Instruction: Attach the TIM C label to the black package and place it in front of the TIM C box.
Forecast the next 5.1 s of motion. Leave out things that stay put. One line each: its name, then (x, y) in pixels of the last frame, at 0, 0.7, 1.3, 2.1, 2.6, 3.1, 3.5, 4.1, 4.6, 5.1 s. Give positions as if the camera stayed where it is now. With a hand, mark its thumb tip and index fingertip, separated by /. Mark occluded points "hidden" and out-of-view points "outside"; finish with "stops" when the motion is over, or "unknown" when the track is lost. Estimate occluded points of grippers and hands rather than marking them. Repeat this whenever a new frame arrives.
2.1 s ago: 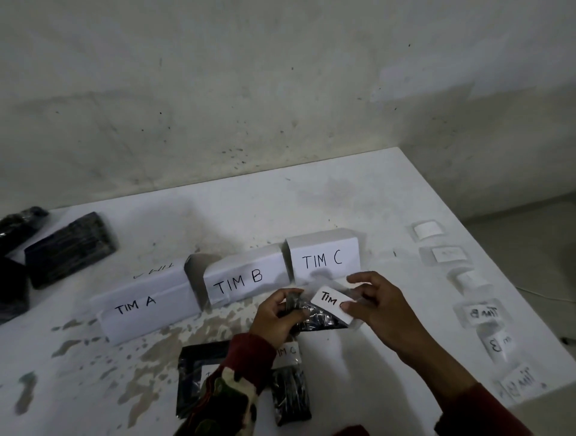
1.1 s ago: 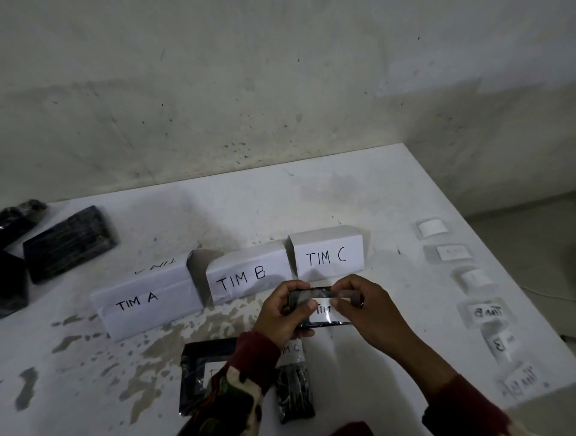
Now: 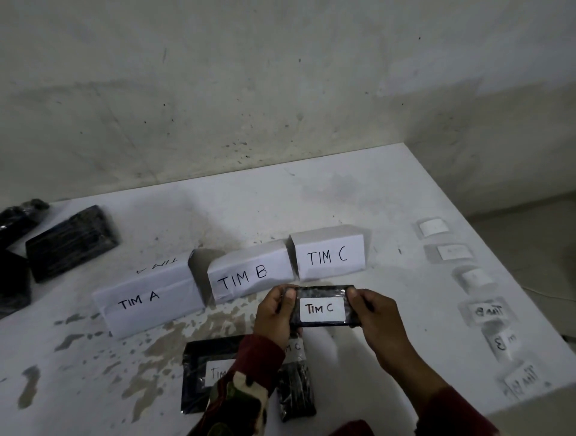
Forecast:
small flat black package: (323, 307) (316, 308) (309, 304) (303, 300) (313, 310) (300, 311) (288, 328) (270, 357) stops
TIM C label: (322, 309) (315, 311) (308, 308) (306, 304) (310, 315) (301, 315) (288, 332) (273, 359) stops
left hand: (289, 289)/(301, 294) (279, 286)/(290, 302) (272, 285)/(286, 297) (286, 285)/(288, 294) (281, 289)/(290, 307) (297, 294)/(277, 312) (248, 305)/(257, 331) (230, 327)/(232, 323) (97, 350)/(103, 350) outside
right hand: (349, 288)/(338, 301) (343, 284)/(324, 303) (336, 298)/(321, 299) (336, 292)/(333, 310) (318, 289)/(314, 296) (313, 289)/(305, 303) (304, 306)/(300, 308) (292, 328)/(303, 315) (173, 336)/(172, 331) (8, 408)/(14, 401)

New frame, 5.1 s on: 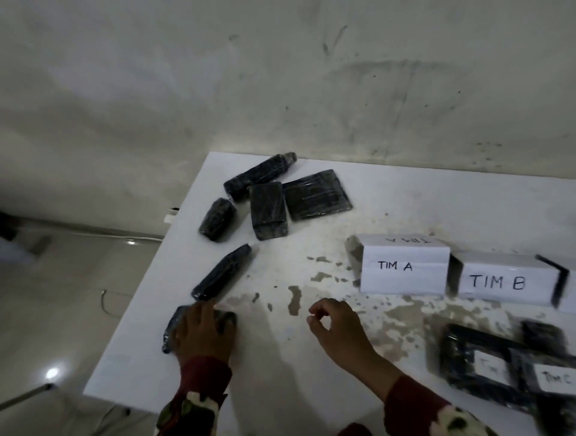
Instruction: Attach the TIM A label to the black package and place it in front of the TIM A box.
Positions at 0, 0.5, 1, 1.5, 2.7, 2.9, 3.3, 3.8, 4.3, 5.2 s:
wide black package: (198, 329) (215, 334) (307, 314) (555, 335) outside outside outside outside outside outside
left hand: (230, 319)/(210, 300) (228, 329)/(178, 325) (310, 303)/(298, 301) (559, 313)/(545, 311) outside outside outside outside outside outside
right hand: (308, 312)/(307, 308) (287, 328)/(288, 321) (349, 309)/(350, 307) outside outside outside outside outside outside outside

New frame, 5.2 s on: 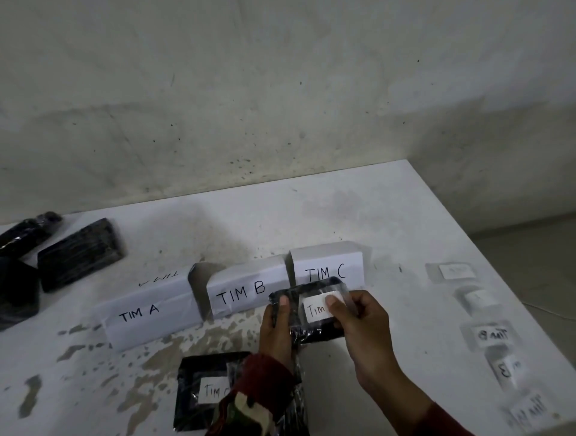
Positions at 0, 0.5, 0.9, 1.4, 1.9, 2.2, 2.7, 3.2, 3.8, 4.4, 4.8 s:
wide black package: (310, 311) (309, 312) (307, 313) (308, 311) (311, 310) (310, 309) (310, 312) (313, 312) (312, 312) (314, 315) (322, 325)
TIM A label: (322, 307) (320, 307) (318, 307) (319, 307) (323, 308) (318, 308) (316, 312) (319, 312) (319, 312) (317, 314) (327, 325)
left hand: (284, 295)/(298, 293) (302, 296)/(296, 294) (275, 293)/(295, 298) (312, 310)/(297, 293) (308, 302)/(300, 292) (296, 297)/(297, 294) (276, 296)/(296, 302) (279, 295)/(294, 294) (290, 296)/(299, 313) (311, 325)/(304, 315) (307, 324)/(312, 327)
right hand: (327, 298)/(331, 304) (320, 303)/(332, 313) (321, 302)/(331, 309) (321, 302)/(332, 311) (322, 300)/(337, 304) (325, 298)/(335, 292) (333, 285)/(332, 309) (338, 284)/(332, 307) (348, 283)/(333, 304) (326, 318)/(329, 303) (352, 316)/(336, 317)

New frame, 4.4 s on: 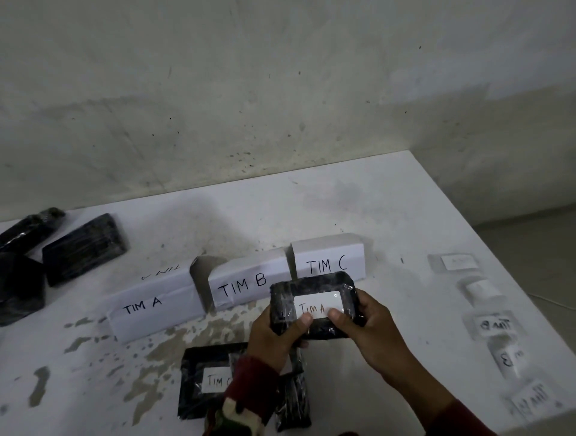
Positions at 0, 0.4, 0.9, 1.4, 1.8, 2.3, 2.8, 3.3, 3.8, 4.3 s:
wide black package: (315, 307) (324, 317) (351, 326) (347, 330) stops
TIM A label: (318, 306) (328, 316) (358, 326) (352, 329) stops
bottle-shaped black package: hidden hidden hidden hidden outside outside outside (20, 370) (146, 337) (298, 308)
left hand: (311, 317)/(305, 306) (308, 316)/(313, 318) (340, 329)/(319, 308) (319, 333)/(320, 320) (218, 304)/(221, 299) (11, 363)/(17, 351) outside (52, 348)/(47, 339) (170, 306)/(168, 304) (300, 289)/(299, 282)
right hand: (326, 309)/(330, 294) (353, 307)/(336, 309) (379, 306)/(376, 301) (367, 320)/(376, 312) (268, 302)/(271, 288) (70, 354)/(79, 342) (38, 364)/(51, 352) (51, 359)/(51, 358) (156, 333)/(157, 324) (294, 320)/(300, 296)

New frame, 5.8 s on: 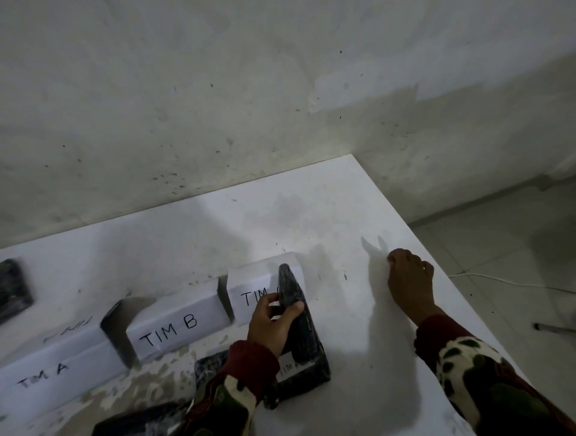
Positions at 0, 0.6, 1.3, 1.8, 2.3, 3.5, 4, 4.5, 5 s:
bottle-shaped black package: (298, 312) (284, 312) (261, 315) (270, 320) (272, 321) (274, 324) (269, 325) (273, 323) (277, 320)
TIM A label: hidden (336, 287) (286, 335) (268, 333) (275, 331) (275, 337) (269, 341) (271, 341) (277, 334)
left hand: (300, 300)/(289, 294) (286, 300)/(276, 291) (263, 307)/(264, 300) (262, 305)/(268, 300) (268, 309)/(271, 303) (282, 333)/(274, 306) (275, 339)/(268, 300) (280, 337)/(277, 303) (272, 325)/(277, 302)
right hand: (401, 264)/(392, 259) (335, 289)/(342, 280) (294, 312)/(287, 328) (279, 322)/(277, 325) (287, 322)/(285, 330) (291, 319)/(282, 324) (286, 318)/(287, 318) (288, 314)/(280, 313) (290, 308)/(264, 322)

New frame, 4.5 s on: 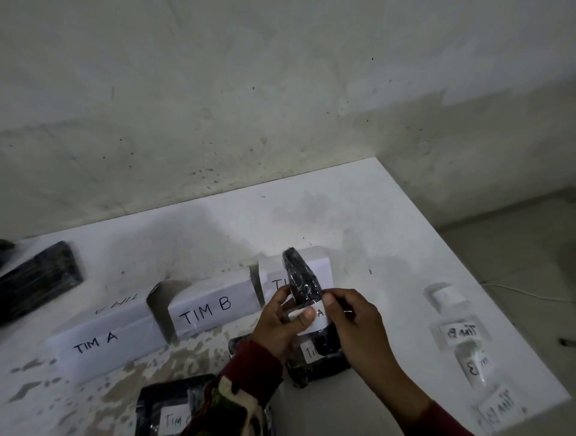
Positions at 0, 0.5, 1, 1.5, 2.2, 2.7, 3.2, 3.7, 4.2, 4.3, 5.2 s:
bottle-shaped black package: (310, 301) (312, 300) (314, 297) (310, 292) (302, 302) (294, 313) (283, 364) (268, 370) (271, 359) stops
TIM A label: (308, 317) (312, 312) (317, 307) (309, 301) (306, 311) (297, 321) (290, 375) hidden hidden hidden (279, 383)
left hand: (316, 314)/(311, 286) (308, 304)/(311, 286) (301, 301)/(306, 284) (316, 310)/(321, 294) (294, 317)/(299, 300) (291, 324)/(302, 323) (302, 377)/(287, 340) (285, 361)/(259, 322) (354, 331)/(343, 315) (364, 327)/(354, 310) (238, 309)/(233, 304)
right hand: (323, 295)/(317, 292) (325, 289)/(300, 301) (330, 286)/(300, 299) (318, 294)/(319, 299) (321, 308)/(310, 311) (310, 322)/(303, 320) (289, 370)/(289, 347) (303, 366)/(301, 351) (421, 308)/(422, 298) (438, 306)/(440, 295) (345, 311)/(349, 299)

